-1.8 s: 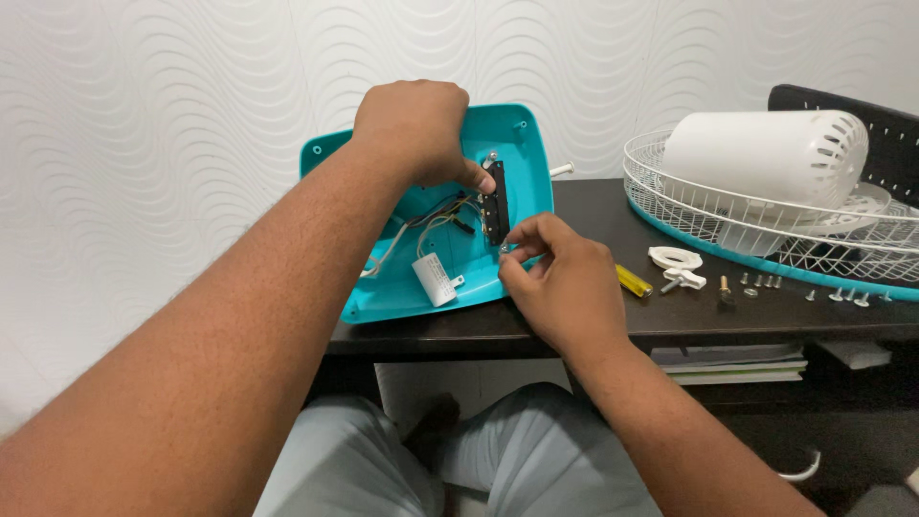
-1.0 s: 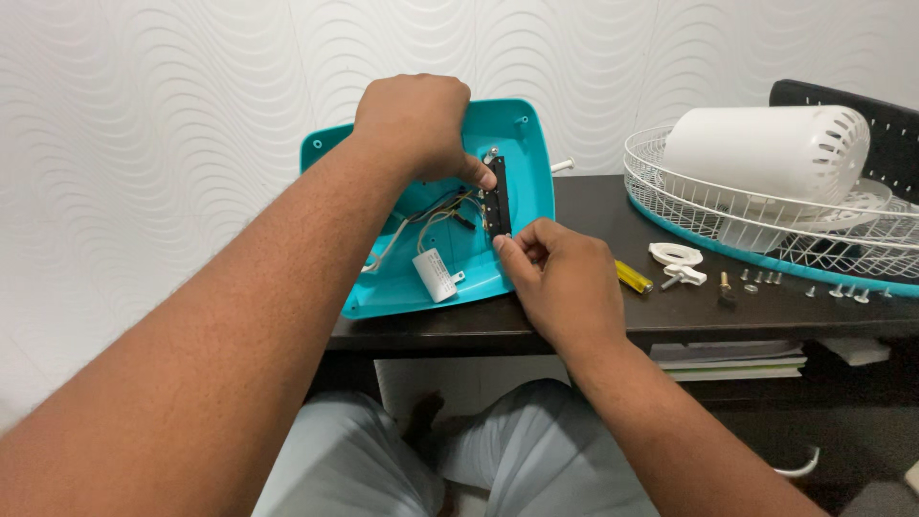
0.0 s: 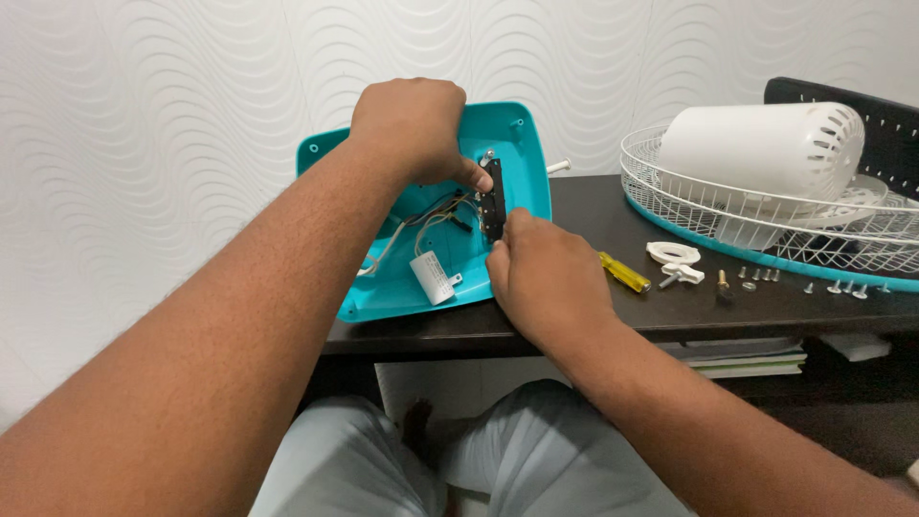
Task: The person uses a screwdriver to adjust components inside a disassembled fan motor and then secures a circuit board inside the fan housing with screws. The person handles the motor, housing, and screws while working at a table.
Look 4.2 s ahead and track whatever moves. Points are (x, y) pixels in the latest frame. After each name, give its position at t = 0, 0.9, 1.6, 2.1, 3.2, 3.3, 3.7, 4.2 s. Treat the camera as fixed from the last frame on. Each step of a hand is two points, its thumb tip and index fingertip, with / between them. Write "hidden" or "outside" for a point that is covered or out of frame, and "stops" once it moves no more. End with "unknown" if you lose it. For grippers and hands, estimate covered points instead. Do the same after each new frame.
yellow-handled screwdriver: (619, 269) (619, 269) (619, 269) (619, 269) hidden hidden (590, 262) (578, 177)
right hand: (496, 245)/(516, 245) (501, 246)/(519, 244) (498, 248)/(513, 245) (494, 163)/(493, 150) (509, 160)/(531, 174) (548, 188)/(568, 195) (592, 274)/(620, 273) (552, 171)/(568, 155)

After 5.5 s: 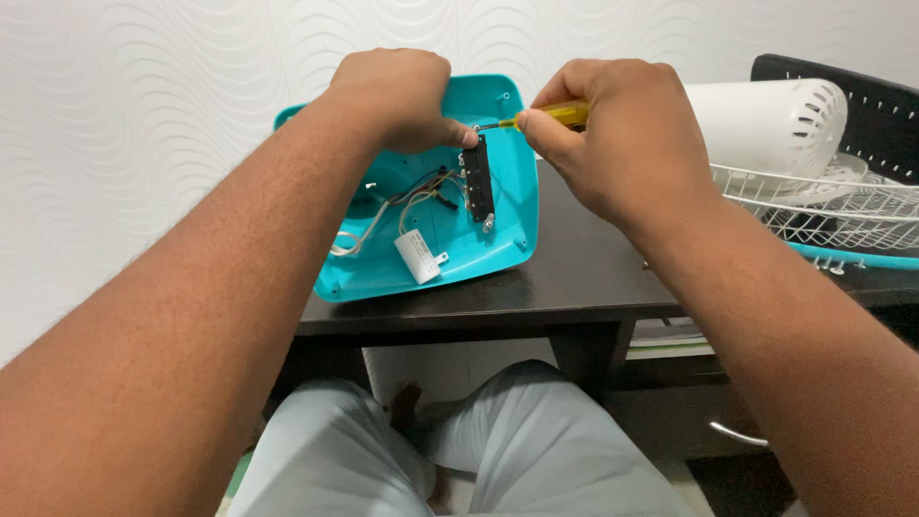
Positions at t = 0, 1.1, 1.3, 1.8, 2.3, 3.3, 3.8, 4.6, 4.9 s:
yellow-handled screwdriver: (546, 118) (539, 98) (535, 99) (539, 95) (534, 99) (526, 95) (532, 97) (522, 126) (516, 119)
left hand: (471, 152)/(424, 108) (452, 172)/(425, 107) (459, 170)/(426, 107) (469, 161)/(426, 112) stops
right hand: (529, 124)/(549, 117) (519, 103)/(551, 100) (520, 97)/(553, 94) (521, 102)/(554, 106) (516, 101)/(551, 114) (517, 119)/(529, 87) (531, 126)/(537, 89) (514, 127)/(523, 120) (502, 137)/(527, 120)

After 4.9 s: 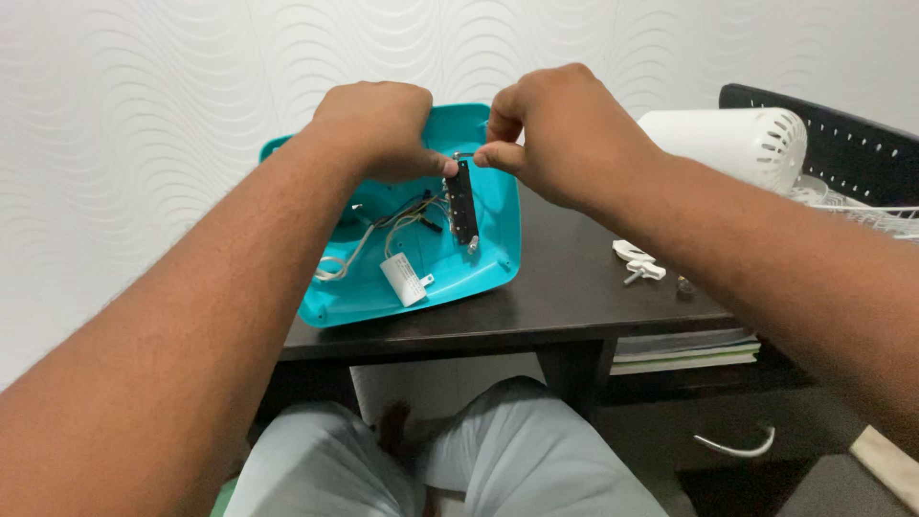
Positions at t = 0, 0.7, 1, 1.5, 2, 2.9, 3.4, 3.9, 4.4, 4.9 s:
yellow-handled screwdriver: (488, 154) (494, 142) (489, 147) (507, 143) (507, 141) (494, 151) (498, 140) (500, 140) (475, 151) (495, 146)
left hand: (451, 181)/(407, 136) (450, 182)/(406, 139) (452, 183)/(408, 138) (452, 182)/(406, 139) (453, 181)/(407, 139) (453, 182)/(407, 139) (451, 182)/(407, 139) (447, 185)/(407, 142) (443, 216)/(400, 148) (446, 216)/(401, 148)
right hand: (481, 162)/(505, 146) (504, 151)/(488, 141) (496, 146)/(505, 142) (498, 158)/(501, 135) (497, 152)/(497, 133) (496, 151)/(510, 148) (509, 151)/(506, 135) (492, 153)/(505, 152) (482, 166)/(492, 158) (483, 159)/(497, 167)

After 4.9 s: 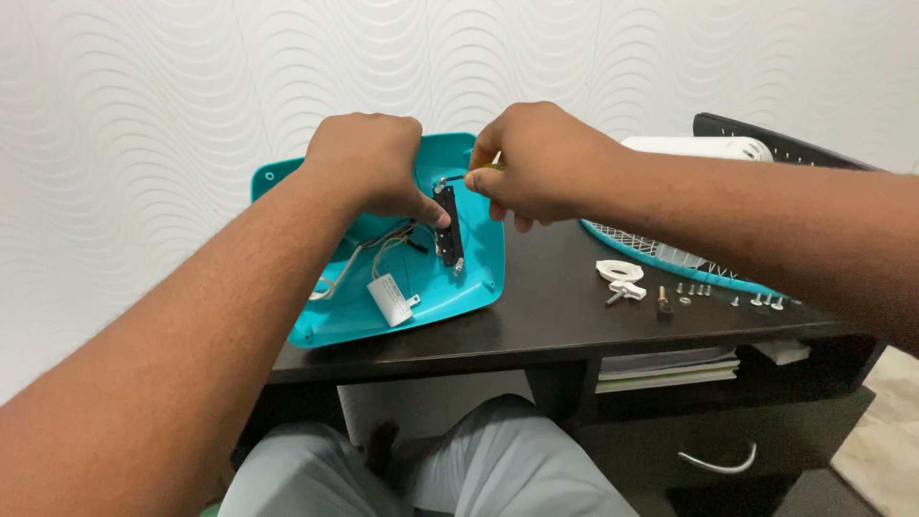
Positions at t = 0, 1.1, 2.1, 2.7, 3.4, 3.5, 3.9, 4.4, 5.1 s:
right hand: (476, 183)/(489, 190) (482, 189)/(496, 175) (492, 189)/(489, 170) (492, 194)/(490, 175) stops

